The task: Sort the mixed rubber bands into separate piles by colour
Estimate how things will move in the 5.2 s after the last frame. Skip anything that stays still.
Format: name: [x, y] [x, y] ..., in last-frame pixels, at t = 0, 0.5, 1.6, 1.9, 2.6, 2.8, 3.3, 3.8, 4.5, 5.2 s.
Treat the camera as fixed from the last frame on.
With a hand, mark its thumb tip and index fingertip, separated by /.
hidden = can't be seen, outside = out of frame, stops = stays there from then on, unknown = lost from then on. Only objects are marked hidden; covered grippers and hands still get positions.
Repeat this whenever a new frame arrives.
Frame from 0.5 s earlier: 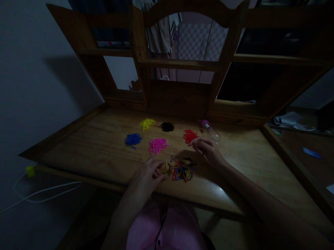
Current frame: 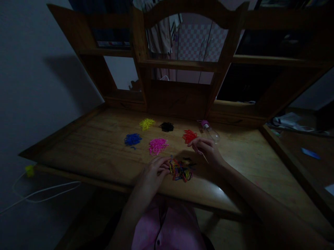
black rubber band: hidden hidden [175, 159] [177, 137] [164, 134] [164, 134] [169, 135] hidden hidden hidden
left hand: [167, 169]/[173, 160] [168, 171]/[173, 164] [168, 163]/[170, 159] [158, 158]/[158, 156] [155, 146]/[157, 145] [166, 168]/[169, 168] [164, 134]/[171, 135] [174, 149]/[180, 149] [187, 158]/[190, 158] [167, 121]/[169, 121]
right hand: [196, 142]/[191, 146] [195, 143]/[190, 148] [181, 158]/[180, 160] [179, 135]/[179, 137] [188, 138]/[187, 140] [188, 146]/[186, 146] [190, 147]/[187, 148] [191, 148]/[187, 148] [201, 138]/[198, 138] [202, 138]/[199, 137]

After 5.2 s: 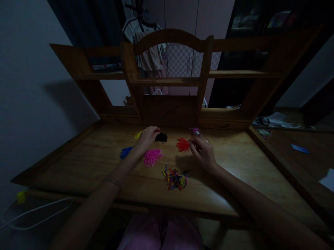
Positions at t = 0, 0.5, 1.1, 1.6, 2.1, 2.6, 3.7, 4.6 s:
small bunch of black rubber bands: hidden hidden hidden hidden [176, 178] [174, 178] [176, 159] hidden
left hand: [159, 132]/[161, 132] [166, 167]/[172, 167] [162, 175]/[166, 175] [179, 187]/[180, 180] [172, 182]/[176, 181] [170, 181]/[172, 179] [174, 163]/[174, 161] [174, 170]/[182, 161]
right hand: [192, 145]/[190, 145] [188, 168]/[185, 166] [194, 174]/[191, 173] [189, 172]/[184, 169] [183, 178]/[179, 177] [179, 180]/[175, 181] [178, 159]/[179, 162] [176, 166]/[176, 166]

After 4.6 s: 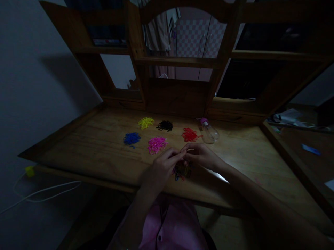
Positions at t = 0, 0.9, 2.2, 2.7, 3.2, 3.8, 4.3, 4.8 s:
left hand: [180, 160]/[189, 151] [167, 138]/[167, 137] [138, 140]/[141, 139] [130, 149]/[135, 144] [160, 159]/[167, 155] [168, 164]/[174, 163] [169, 163]/[173, 161] [168, 161]/[171, 163]
right hand: [183, 156]/[183, 156] [185, 152]/[182, 150] [188, 146]/[185, 138] [190, 142]/[186, 138] [189, 143]/[186, 139] stops

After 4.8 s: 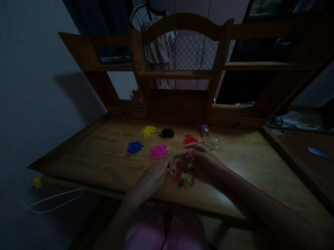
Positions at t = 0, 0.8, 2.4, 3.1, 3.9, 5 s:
blue rubber band: [173, 162] [168, 160] [131, 145] hidden hidden hidden
left hand: [170, 169]/[173, 171] [165, 158]/[169, 155] [131, 145]/[132, 142] [130, 151]/[132, 148] [177, 183]/[179, 175] [180, 170]/[186, 166]

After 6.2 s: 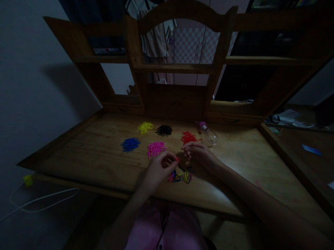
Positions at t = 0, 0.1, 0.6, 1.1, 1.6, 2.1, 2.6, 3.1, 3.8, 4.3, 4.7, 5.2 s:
red rubber band: [176, 160] [177, 160] [178, 156] [178, 157] [178, 157] [191, 144] [192, 139] hidden hidden hidden hidden hidden
left hand: [178, 162]/[177, 161] [178, 161]/[177, 159] [179, 159]/[176, 157] [178, 161]/[177, 157] [175, 159]/[174, 156] [166, 168]/[168, 166] [164, 177]/[166, 174] [161, 173]/[162, 168] [146, 156]/[147, 153] [171, 178]/[171, 172] [173, 174]/[172, 169] [171, 173]/[171, 174]
right hand: [187, 149]/[184, 149] [187, 150]/[184, 150] [181, 162]/[176, 152] [182, 157]/[180, 156] [182, 158]/[181, 156] [192, 144]/[192, 143] [194, 141]/[193, 139] [198, 140]/[194, 137] [195, 144]/[191, 143] [188, 152]/[181, 150] [191, 149]/[185, 146] [191, 149]/[186, 147]

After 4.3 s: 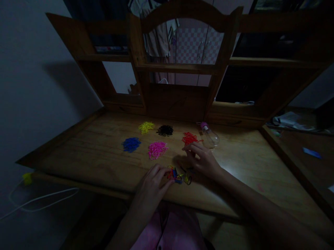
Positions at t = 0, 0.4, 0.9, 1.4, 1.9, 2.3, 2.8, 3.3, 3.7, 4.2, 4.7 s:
red rubber band: [178, 163] [178, 163] [178, 163] [178, 163] [178, 163] [178, 163] [178, 163] [176, 165] [176, 163] [166, 151] [193, 138]
left hand: [172, 179]/[172, 173] [174, 175]/[173, 170] [171, 174]/[172, 175] [164, 167]/[166, 164] [164, 173]/[163, 174] [164, 168]/[168, 168] [175, 167]/[176, 168] [174, 169]/[176, 169] [174, 164]/[174, 166] [167, 152]/[166, 154] [196, 137]/[192, 142]
right hand: [189, 153]/[182, 151] [192, 150]/[187, 147] [192, 150]/[187, 148] [192, 151]/[187, 148] [192, 150]/[187, 148] [192, 151]/[186, 149] [191, 152]/[186, 149] [191, 152]/[186, 150] [191, 152]/[186, 150] [192, 151]/[186, 149] [199, 144]/[195, 143]

